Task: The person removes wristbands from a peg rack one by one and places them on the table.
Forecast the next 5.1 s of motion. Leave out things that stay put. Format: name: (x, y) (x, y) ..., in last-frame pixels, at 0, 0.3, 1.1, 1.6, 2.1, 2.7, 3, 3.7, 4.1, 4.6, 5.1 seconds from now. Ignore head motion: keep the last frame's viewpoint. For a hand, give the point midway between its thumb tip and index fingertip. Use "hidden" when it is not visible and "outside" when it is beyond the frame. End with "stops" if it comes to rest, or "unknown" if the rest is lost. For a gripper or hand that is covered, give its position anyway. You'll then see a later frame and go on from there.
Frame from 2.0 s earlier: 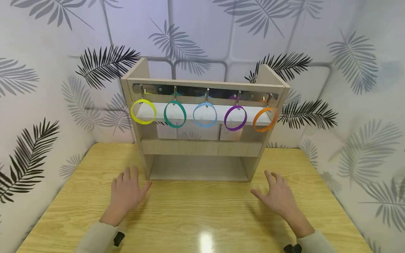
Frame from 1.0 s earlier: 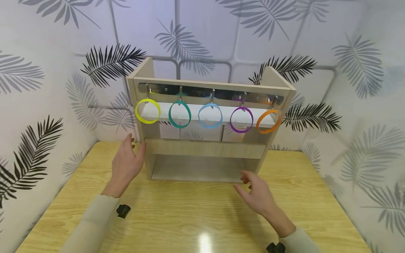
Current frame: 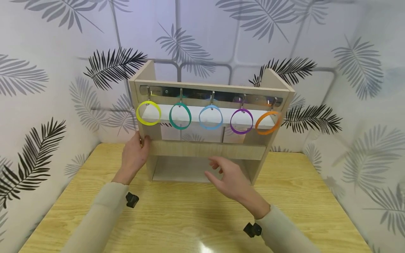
yellow wristband: (149, 113) (149, 113) (149, 113) (149, 113) (149, 113) (150, 113) (148, 113) (149, 115) (152, 114) (153, 113) (160, 122)
right hand: (208, 163) (199, 155) (180, 138) (170, 126) (164, 114) (161, 110) (160, 111) (160, 110) (163, 108) (166, 106) (170, 113)

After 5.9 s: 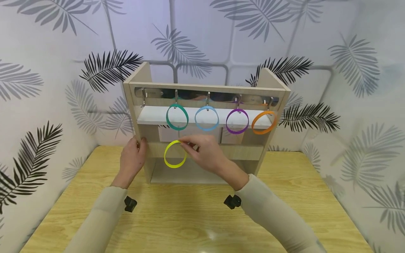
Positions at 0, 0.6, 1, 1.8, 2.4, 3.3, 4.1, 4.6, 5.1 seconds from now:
yellow wristband: (176, 154) (179, 175) (178, 183) (178, 189) (178, 192) (170, 193) (166, 195) stops
right hand: (182, 142) (185, 161) (184, 169) (185, 174) (185, 177) (179, 179) (175, 181) stops

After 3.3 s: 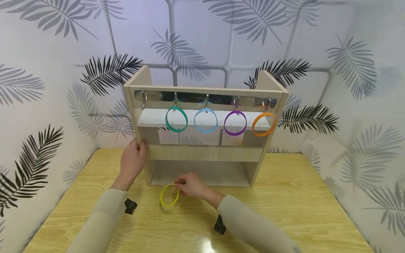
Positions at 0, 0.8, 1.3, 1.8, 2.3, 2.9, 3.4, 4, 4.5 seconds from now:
right hand: (179, 181) (175, 183) (174, 184) (175, 185) (179, 181) (190, 170) (196, 152) (193, 135) (191, 122)

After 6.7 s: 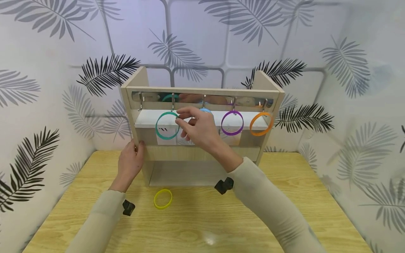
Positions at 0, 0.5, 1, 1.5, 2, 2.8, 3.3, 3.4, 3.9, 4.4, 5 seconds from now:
teal green wristband: (168, 126) (170, 140) (175, 152) (176, 165) (179, 175) (183, 181) (187, 184) (187, 184) (189, 185) (191, 186) (192, 189)
right hand: (180, 118) (182, 130) (185, 143) (187, 156) (188, 165) (191, 169) (194, 172) (194, 172) (196, 173) (198, 173) (198, 177)

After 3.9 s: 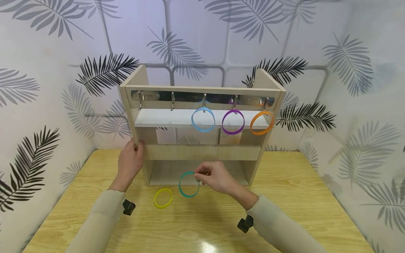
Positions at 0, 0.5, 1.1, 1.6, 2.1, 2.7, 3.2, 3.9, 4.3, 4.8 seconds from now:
teal green wristband: (189, 184) (192, 185) (193, 188) (191, 196) (187, 200) stops
right hand: (196, 172) (198, 172) (199, 176) (197, 183) (193, 187) (190, 189) (192, 189) (198, 184) (203, 172) (209, 149)

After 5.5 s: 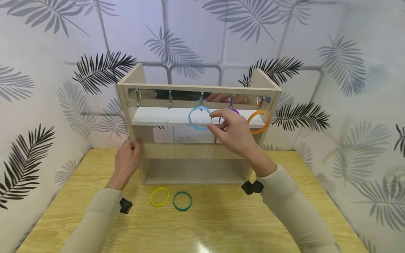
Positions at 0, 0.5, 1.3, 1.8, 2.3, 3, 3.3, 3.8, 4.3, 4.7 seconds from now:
light blue wristband: (200, 119) (200, 119) (199, 119) (199, 121) (201, 131) (199, 145) (201, 151) (202, 161) (203, 167) (203, 172)
right hand: (210, 122) (207, 116) (206, 116) (208, 119) (208, 122) (207, 136) (208, 143) (208, 151) (208, 158) (208, 162)

